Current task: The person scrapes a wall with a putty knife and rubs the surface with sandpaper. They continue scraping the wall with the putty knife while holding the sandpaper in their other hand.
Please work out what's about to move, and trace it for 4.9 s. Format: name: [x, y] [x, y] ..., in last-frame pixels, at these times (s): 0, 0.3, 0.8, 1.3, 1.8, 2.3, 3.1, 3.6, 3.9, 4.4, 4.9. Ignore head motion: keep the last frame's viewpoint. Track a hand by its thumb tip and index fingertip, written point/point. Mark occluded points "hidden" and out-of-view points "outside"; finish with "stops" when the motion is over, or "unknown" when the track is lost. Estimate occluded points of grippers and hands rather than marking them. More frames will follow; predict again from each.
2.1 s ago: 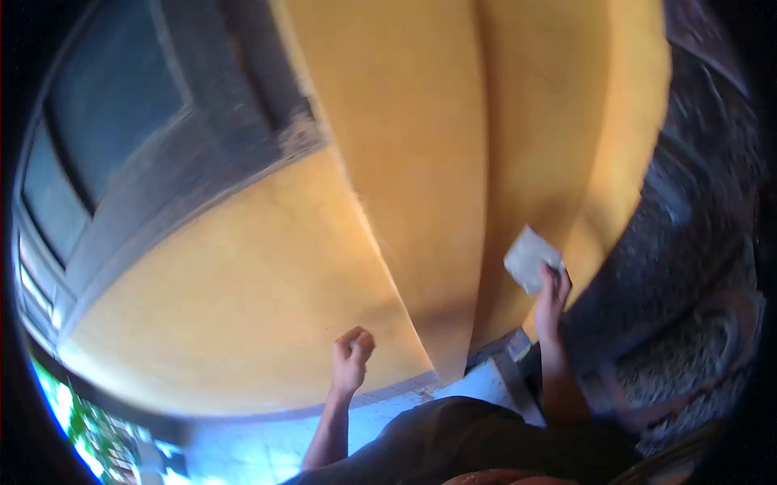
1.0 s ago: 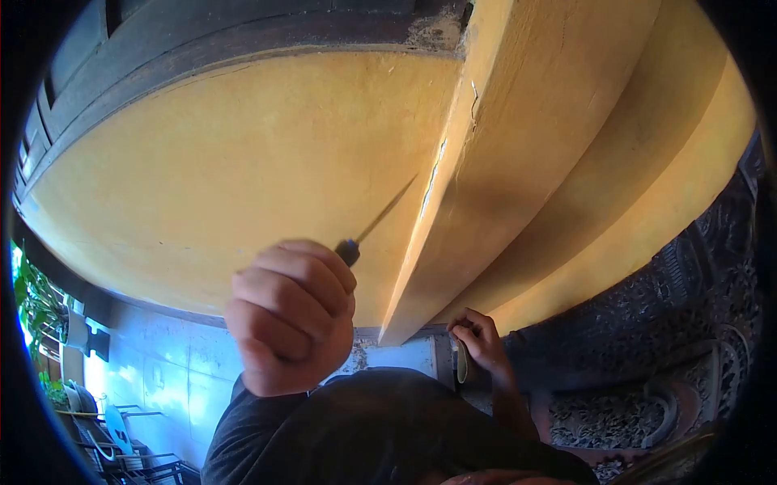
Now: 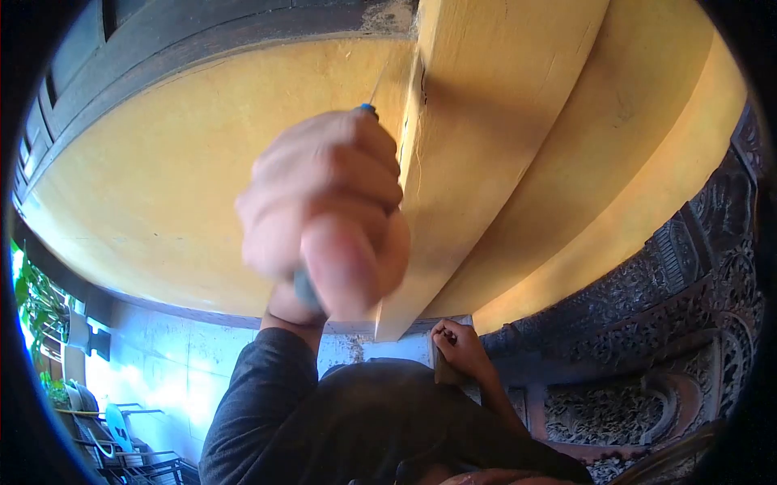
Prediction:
putty knife with gray and blue handle: [367, 115] [374, 140] [369, 159] [364, 156] [372, 175] [395, 205] [376, 198] [337, 195] [325, 161] [334, 148] [367, 146]
folded piece of sandpaper: [447, 366] [446, 368] [445, 370] [442, 375] [444, 379] [448, 380] [457, 379] [448, 378] [442, 378] stops
left hand: [290, 242]/[342, 235] [293, 260]/[351, 255] [295, 256]/[344, 263] [334, 220]/[357, 246] [380, 246]/[381, 265] [447, 256]/[434, 265] [427, 271]/[400, 285] [335, 276]/[373, 291] [292, 207]/[329, 243] [212, 203]/[275, 232] [250, 208]/[306, 234]
right hand: [435, 337]/[435, 338] [436, 340]/[436, 340] [434, 339]/[433, 340] [431, 344]/[431, 344] [433, 350]/[433, 350] [438, 350]/[438, 351] [446, 351]/[447, 351] [436, 348]/[437, 349] [430, 349]/[430, 348] stops

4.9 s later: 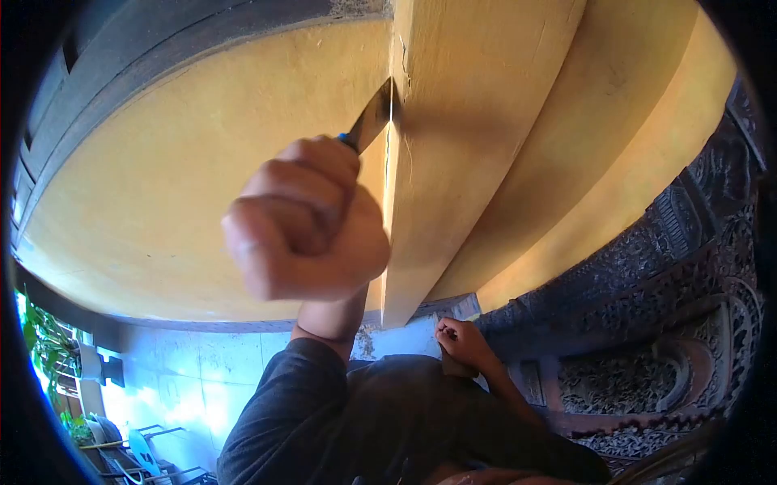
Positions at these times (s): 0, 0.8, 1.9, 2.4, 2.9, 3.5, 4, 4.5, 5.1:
putty knife with gray and blue handle: [348, 143] [328, 178] [389, 325] [291, 344] [238, 328] [260, 311] [264, 294] [251, 285] [209, 290]
folded piece of sandpaper: [454, 363] [458, 364] hidden [320, 390] [271, 394] [241, 366] [209, 352] [203, 365] [179, 342]
left hand: [225, 236]/[294, 249] [225, 304]/[294, 287] [424, 341]/[411, 324] [303, 359]/[296, 329] [246, 374]/[236, 339] [242, 393]/[238, 360] [203, 354]/[200, 351] [197, 366]/[195, 365] [173, 343]/[172, 341]
right hand: [437, 335]/[438, 332] [441, 335]/[442, 334] [406, 340]/[411, 306] [301, 351]/[306, 337] [252, 343]/[257, 322] [244, 323]/[256, 326] [263, 305]/[272, 307] [251, 295]/[257, 292] [206, 299]/[215, 304]

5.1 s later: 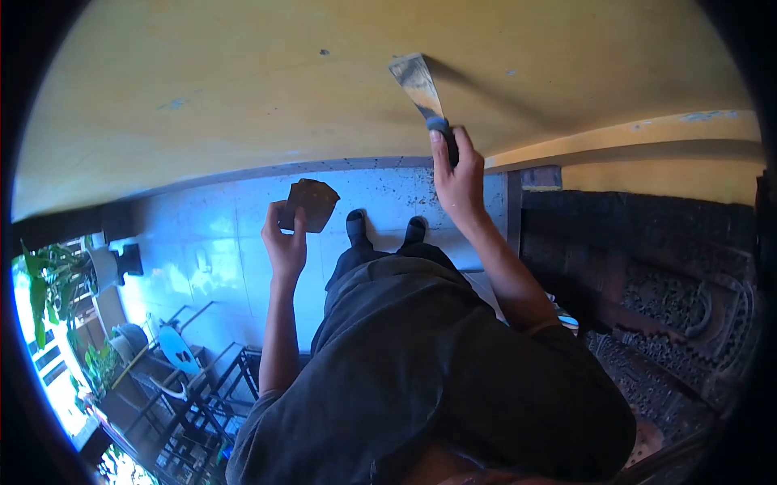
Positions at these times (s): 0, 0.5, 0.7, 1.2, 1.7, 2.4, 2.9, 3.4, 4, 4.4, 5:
putty knife with gray and blue handle: [435, 120] [430, 127] [410, 134] [259, 124] [222, 128] [220, 138] [238, 143] [220, 147] [185, 144] [192, 139] [207, 137]
folded piece of sandpaper: [310, 206] [282, 186] [274, 191] [239, 212] [227, 228] [202, 229] [174, 218] [180, 226] [173, 233] stops
left hand: [299, 210]/[293, 208] [273, 189]/[268, 184] [267, 194]/[261, 189] [233, 215]/[230, 213] [222, 234]/[219, 232] [196, 232]/[194, 230] [168, 219]/[167, 217] [173, 227]/[171, 224] [167, 234]/[164, 230] stops
right hand: [435, 135]/[440, 143] [426, 140]/[423, 149] [408, 150]/[413, 149] [271, 143]/[276, 121] [237, 152]/[240, 130] [226, 163]/[234, 150] [234, 157]/[246, 166] [215, 154]/[219, 165] [188, 143]/[178, 161] [194, 137]/[182, 155] [200, 139]/[203, 157]

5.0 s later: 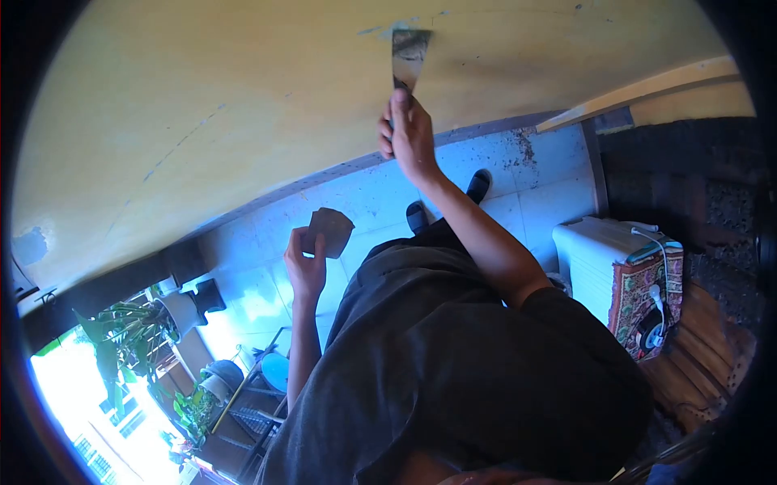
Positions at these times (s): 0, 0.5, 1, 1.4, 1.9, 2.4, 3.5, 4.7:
putty knife with gray and blue handle: [402, 89] [432, 81] [440, 80] [444, 83] [442, 80] [444, 80] [451, 80] [462, 76]
folded piece of sandpaper: [328, 233] [333, 224] [331, 222] [328, 220] [327, 215] [332, 213] [326, 207] [329, 220]
left hand: [319, 236]/[312, 234] [324, 226]/[317, 224] [324, 224]/[319, 221] [320, 222]/[314, 220] [319, 217]/[313, 215] [323, 215]/[317, 212] [317, 209]/[313, 207] [320, 222]/[316, 221]
right hand: [400, 90]/[390, 118] [419, 88]/[425, 95] [425, 83]/[435, 92] [427, 85]/[436, 93] [429, 83]/[438, 90] [428, 84]/[443, 94] [436, 89]/[462, 94] [444, 83]/[477, 92]

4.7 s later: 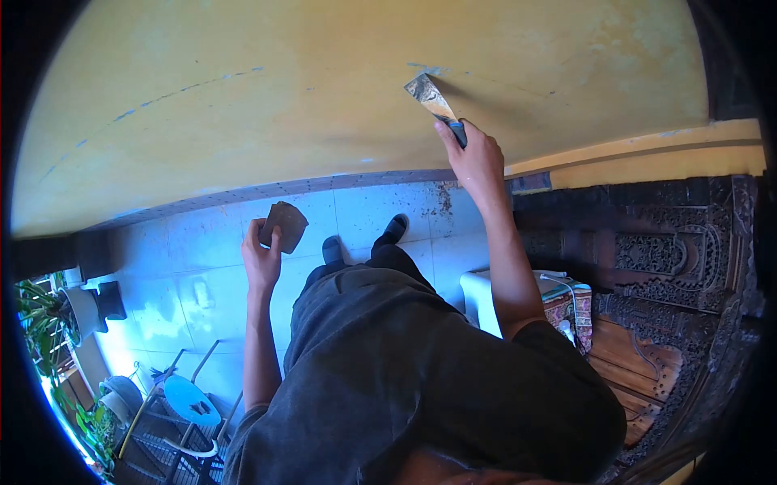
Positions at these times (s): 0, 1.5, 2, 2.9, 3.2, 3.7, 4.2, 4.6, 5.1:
putty knife with gray and blue handle: [450, 121] [465, 156] [480, 114] [486, 104] [475, 106] [488, 108] [477, 110] stops
folded piece of sandpaper: [284, 227] [291, 222] [306, 241] [294, 242] [290, 236] [271, 231] [268, 216] [281, 213] [294, 216]
left hand: [276, 227]/[270, 226] [283, 222]/[275, 220] [299, 242]/[290, 241] [287, 244]/[279, 244] [281, 240]/[273, 239] [263, 236]/[254, 234] [260, 221]/[251, 220] [271, 217]/[262, 215] [286, 219]/[277, 218]
right hand: [439, 123]/[455, 137] [485, 154]/[484, 143] [484, 129]/[497, 111] [495, 117]/[509, 101] [478, 119]/[492, 105] [489, 124]/[503, 108] [480, 126]/[492, 111] [475, 128]/[488, 115] [475, 129]/[490, 116]

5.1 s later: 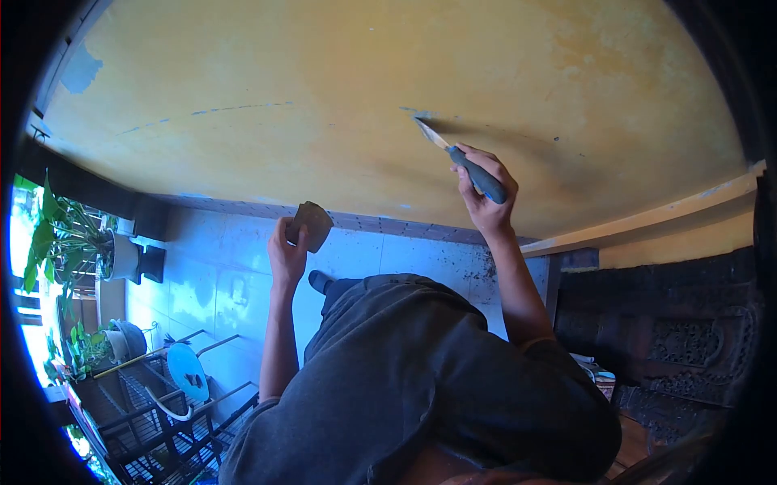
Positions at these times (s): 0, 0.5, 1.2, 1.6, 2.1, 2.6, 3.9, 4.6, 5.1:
putty knife with gray and blue handle: [455, 154] [457, 154] [459, 156] [464, 156] [422, 198] [331, 207] [139, 123] stops
folded piece of sandpaper: [311, 227] [311, 228] [310, 238] [308, 239] [292, 243] [264, 223] [204, 203] [200, 202] [197, 206]
left hand: [303, 226]/[297, 224] [304, 229]/[298, 225] [303, 238]/[296, 235] [302, 242]/[295, 235] [287, 245]/[279, 239] [261, 222]/[258, 215] [200, 202]/[202, 198] [196, 203]/[197, 199] [194, 205]/[195, 202]
right hand: [460, 170]/[470, 156] [455, 169]/[467, 155] [461, 171]/[474, 158] [470, 171]/[481, 158] [445, 201]/[436, 198] [332, 223]/[330, 222] [114, 135]/[149, 135] [126, 143]/[156, 144] [123, 136]/[152, 141]

